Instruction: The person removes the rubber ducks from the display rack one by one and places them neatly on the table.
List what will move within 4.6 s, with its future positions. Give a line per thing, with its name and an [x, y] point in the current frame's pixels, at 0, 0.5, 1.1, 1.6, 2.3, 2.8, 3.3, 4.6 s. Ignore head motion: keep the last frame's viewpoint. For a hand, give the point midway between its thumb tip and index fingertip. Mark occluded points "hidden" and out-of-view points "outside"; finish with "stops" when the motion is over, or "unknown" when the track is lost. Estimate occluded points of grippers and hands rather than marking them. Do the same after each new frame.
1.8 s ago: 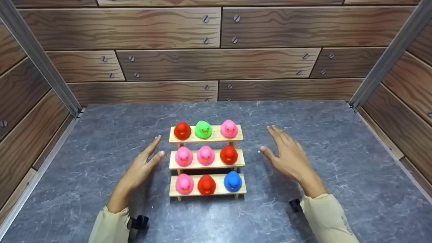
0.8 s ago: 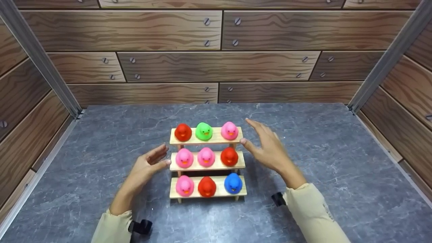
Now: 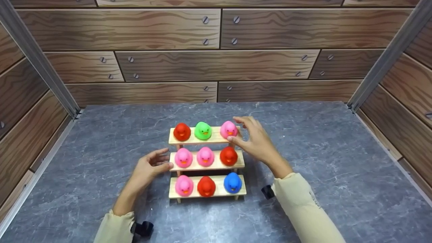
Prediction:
pink rubber duck: [229, 130] [229, 130] [228, 130] [231, 129] [257, 129] [261, 134] [265, 140] [258, 148]
right hand: [237, 132] [234, 131] [234, 133] [237, 132] [262, 133] [267, 138] [270, 144] [265, 150]

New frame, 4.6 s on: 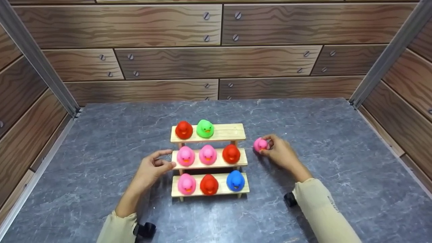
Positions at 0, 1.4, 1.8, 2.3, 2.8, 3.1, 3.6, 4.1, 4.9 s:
right hand: [267, 148] [267, 147] [269, 144] [265, 138] [261, 136] [257, 135] [246, 135] [238, 134] [226, 134]

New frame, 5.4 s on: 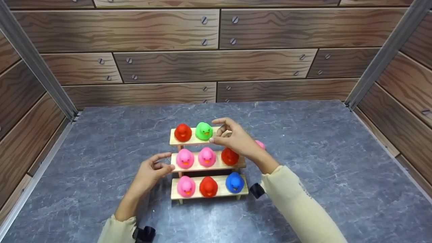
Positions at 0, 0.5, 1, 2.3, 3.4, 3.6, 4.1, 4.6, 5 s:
green rubber duck: [204, 132] [204, 132] [204, 131] [208, 130] [249, 120] [254, 120] [267, 121] [274, 124] [275, 129]
right hand: [218, 135] [215, 133] [212, 134] [216, 134] [257, 126] [263, 125] [274, 126] [281, 128] [282, 132]

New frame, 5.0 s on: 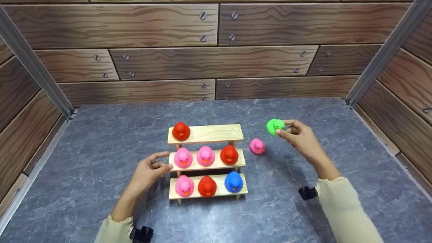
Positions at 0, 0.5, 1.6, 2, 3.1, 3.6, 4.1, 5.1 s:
green rubber duck: [275, 127] [278, 131] [274, 143] [274, 143] stops
right hand: [282, 130] [284, 135] [282, 145] [281, 145] [280, 148] [281, 147] [283, 141] [260, 137]

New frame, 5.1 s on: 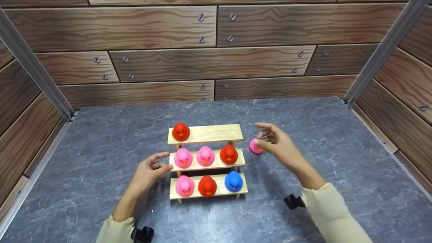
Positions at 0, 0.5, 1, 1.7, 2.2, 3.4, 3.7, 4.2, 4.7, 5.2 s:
right hand: [259, 137] [238, 136] [225, 136] [210, 134] [204, 133] [188, 133] [186, 133] [186, 134] [188, 134] [196, 132]

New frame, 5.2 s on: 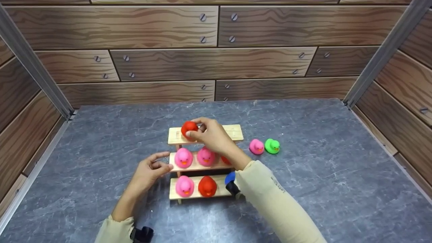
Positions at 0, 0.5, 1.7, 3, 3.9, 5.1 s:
red rubber duck: [190, 130] [202, 125] [259, 118] [296, 118] [302, 132] [298, 139]
right hand: [196, 132] [209, 128] [265, 121] [301, 121] [306, 134] [303, 141]

